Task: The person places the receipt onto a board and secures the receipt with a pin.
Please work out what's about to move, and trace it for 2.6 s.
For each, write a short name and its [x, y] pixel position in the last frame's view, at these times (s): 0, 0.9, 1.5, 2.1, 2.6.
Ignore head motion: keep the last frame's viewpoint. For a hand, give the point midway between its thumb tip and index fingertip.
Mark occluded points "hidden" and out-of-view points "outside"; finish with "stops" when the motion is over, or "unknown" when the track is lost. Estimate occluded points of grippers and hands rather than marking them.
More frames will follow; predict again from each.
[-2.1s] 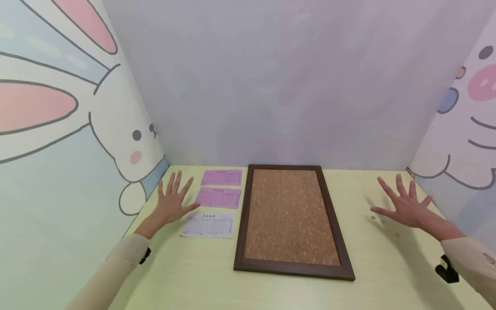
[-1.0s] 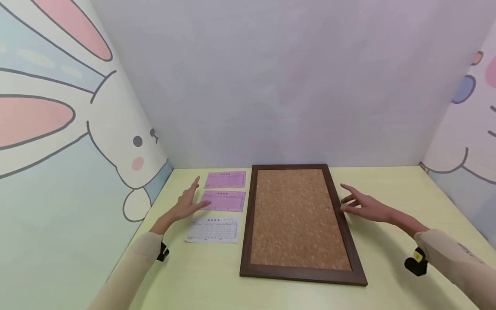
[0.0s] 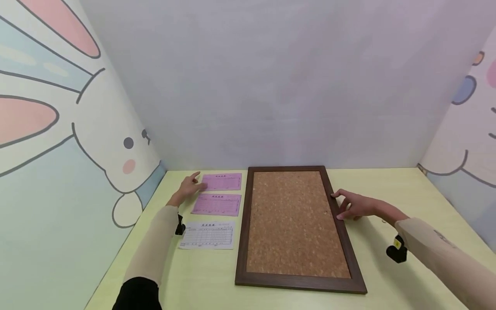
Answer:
pink paper receipt: [222, 182] [221, 182] [219, 182] [215, 177] [230, 168]
left hand: [200, 179] [205, 182] [199, 181] [193, 178] [209, 169]
right hand: [339, 210] [338, 209] [338, 208] [338, 206] [328, 185]

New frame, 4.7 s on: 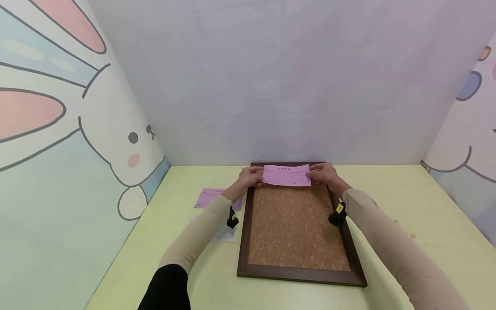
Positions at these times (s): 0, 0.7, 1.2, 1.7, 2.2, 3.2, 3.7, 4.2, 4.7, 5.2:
small metal thumbtack: hidden hidden hidden hidden hidden [384, 217] [385, 217] [383, 218] [355, 202] [357, 203]
right hand: [310, 174] [309, 176] [310, 178] [315, 178] [327, 179] [377, 200] [393, 221] [388, 219] [361, 205] [363, 205]

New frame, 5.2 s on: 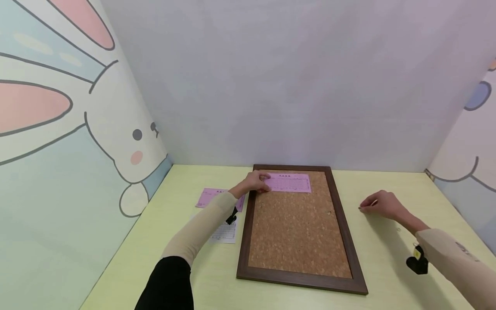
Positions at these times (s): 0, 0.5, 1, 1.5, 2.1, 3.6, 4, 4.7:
small metal thumbtack: [360, 208] [356, 209] [356, 210] [353, 204] [332, 185] [298, 176] [290, 177] [283, 176]
right hand: [365, 211] [362, 211] [361, 212] [358, 206] [336, 187] [301, 178] [293, 179] [287, 176]

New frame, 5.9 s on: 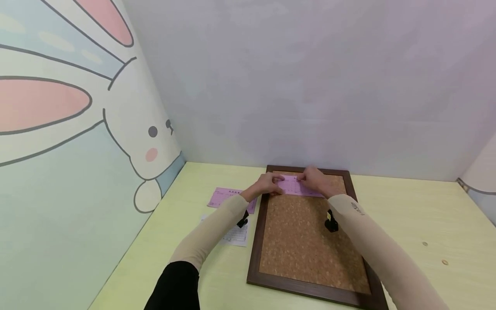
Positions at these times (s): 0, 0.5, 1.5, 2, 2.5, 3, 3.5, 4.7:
pink paper receipt: [226, 197] [226, 197] [226, 197] [226, 197] [226, 197] [233, 205] [233, 203] [233, 189]
left hand: [286, 187] [286, 187] [248, 186] [214, 194] [215, 196] [214, 197] [214, 200] [209, 182]
right hand: [301, 181] [306, 181] [358, 202] [357, 206] [356, 205] [357, 206] [358, 208] [344, 195]

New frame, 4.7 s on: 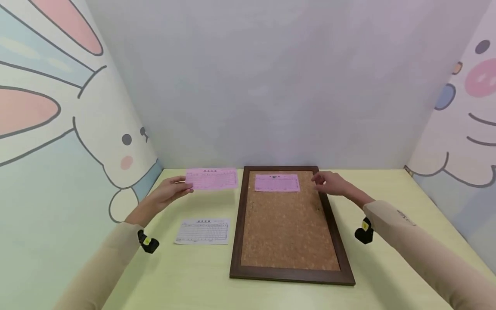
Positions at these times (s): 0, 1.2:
pink paper receipt: [212, 179] [270, 193]
left hand: [188, 184] [246, 197]
right hand: [314, 185] [291, 197]

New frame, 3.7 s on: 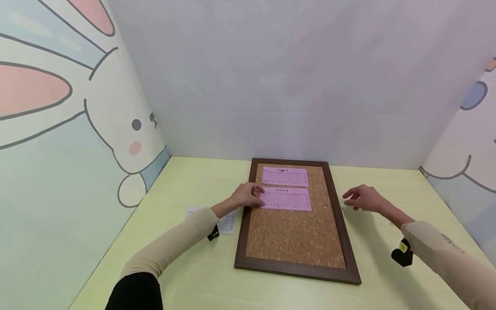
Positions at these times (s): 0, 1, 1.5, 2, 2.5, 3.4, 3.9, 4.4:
right hand: [349, 204] [344, 208] [345, 209] [344, 210] [345, 209] [348, 215] stops

